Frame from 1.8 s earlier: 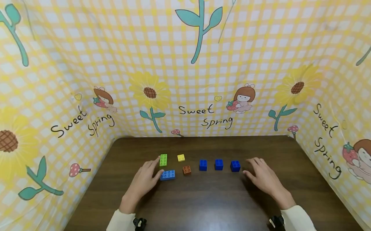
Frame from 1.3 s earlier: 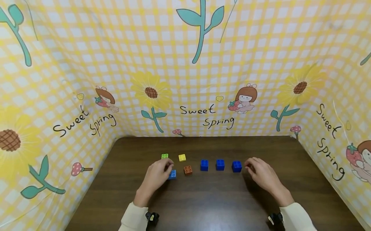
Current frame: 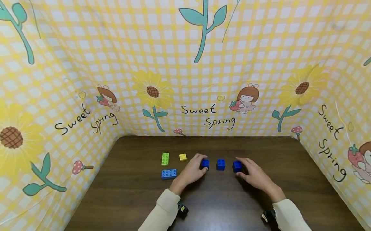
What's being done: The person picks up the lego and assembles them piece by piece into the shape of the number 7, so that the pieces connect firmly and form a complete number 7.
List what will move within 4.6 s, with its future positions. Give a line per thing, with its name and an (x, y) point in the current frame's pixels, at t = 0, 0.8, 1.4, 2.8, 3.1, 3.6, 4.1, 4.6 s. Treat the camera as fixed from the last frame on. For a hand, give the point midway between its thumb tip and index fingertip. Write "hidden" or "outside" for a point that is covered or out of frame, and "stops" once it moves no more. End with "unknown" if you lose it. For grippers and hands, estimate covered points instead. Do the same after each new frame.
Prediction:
dark blue square brick: (205, 164) (207, 168) (207, 179) (208, 190) stops
dark blue square brick: (237, 166) (238, 167) (237, 167) (237, 167) (237, 168) (237, 168) (234, 168) (229, 169)
left hand: (201, 162) (204, 168) (204, 178) (203, 189) stops
right hand: (230, 164) (229, 165) (229, 166) (229, 166) (228, 167) (228, 167) (226, 167) (220, 169)

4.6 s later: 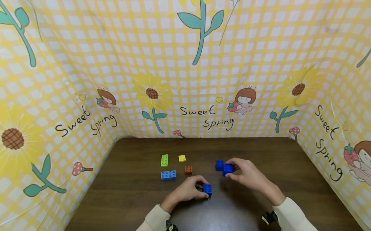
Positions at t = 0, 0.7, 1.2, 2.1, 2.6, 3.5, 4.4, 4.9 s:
dark blue square brick: (228, 169) (216, 178) (209, 184) stops
right hand: (219, 169) (208, 178) (201, 184) (200, 185) (200, 185) (204, 181) (212, 161) (212, 164)

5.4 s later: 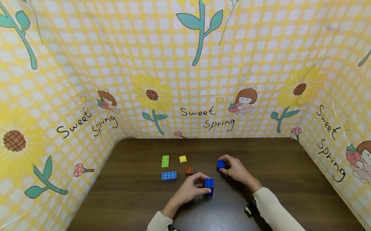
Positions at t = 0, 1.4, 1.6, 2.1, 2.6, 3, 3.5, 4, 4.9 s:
dark blue square brick: (221, 165) (222, 165) (222, 166) (219, 167) (214, 173) (211, 177) stops
right hand: (213, 164) (212, 165) (213, 165) (209, 167) (205, 173) (202, 176) stops

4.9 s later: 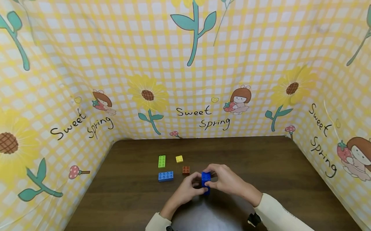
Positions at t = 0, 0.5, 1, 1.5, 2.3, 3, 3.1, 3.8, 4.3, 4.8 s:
left hand: (201, 182) (200, 183) (200, 183) (196, 179) (162, 159) (159, 157) (158, 157) (157, 159) (158, 157) (160, 154)

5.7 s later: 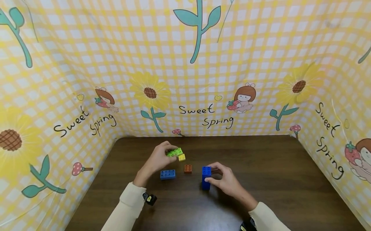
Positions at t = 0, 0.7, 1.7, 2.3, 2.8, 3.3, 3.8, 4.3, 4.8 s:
lime green rectangular plate: (174, 153) (187, 156) (201, 165) stops
left hand: (172, 152) (185, 155) (199, 165) (200, 167) (201, 167) (201, 168) (201, 169) (200, 168) (194, 166)

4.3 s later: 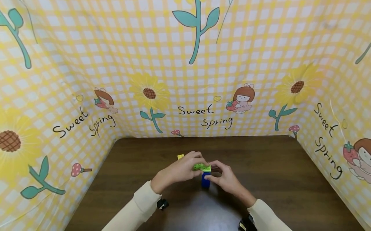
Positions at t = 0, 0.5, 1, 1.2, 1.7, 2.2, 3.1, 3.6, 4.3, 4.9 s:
dark blue square brick: (206, 185) (206, 185) (214, 181) (220, 179) (226, 176) stops
dark blue square brick: (205, 180) (206, 179) (214, 176) (219, 174) (226, 171) stops
dark blue square brick: (206, 174) (206, 174) (216, 170) (221, 169) (228, 166) stops
lime green rectangular plate: (202, 167) (203, 167) (211, 163) (217, 162) (225, 159) stops
light blue rectangular brick: (168, 175) (168, 175) (168, 175) (168, 175) (168, 175) (167, 175) (183, 167) (190, 169) (195, 170) (195, 173)
left hand: (199, 169) (193, 166) (184, 166) (176, 168) (159, 171) (159, 173) (174, 166) (181, 167) (173, 157) (177, 158)
right hand: (198, 170) (200, 170) (208, 167) (213, 166) (220, 162) (224, 158) (194, 168) (183, 167) (186, 169) (187, 172)

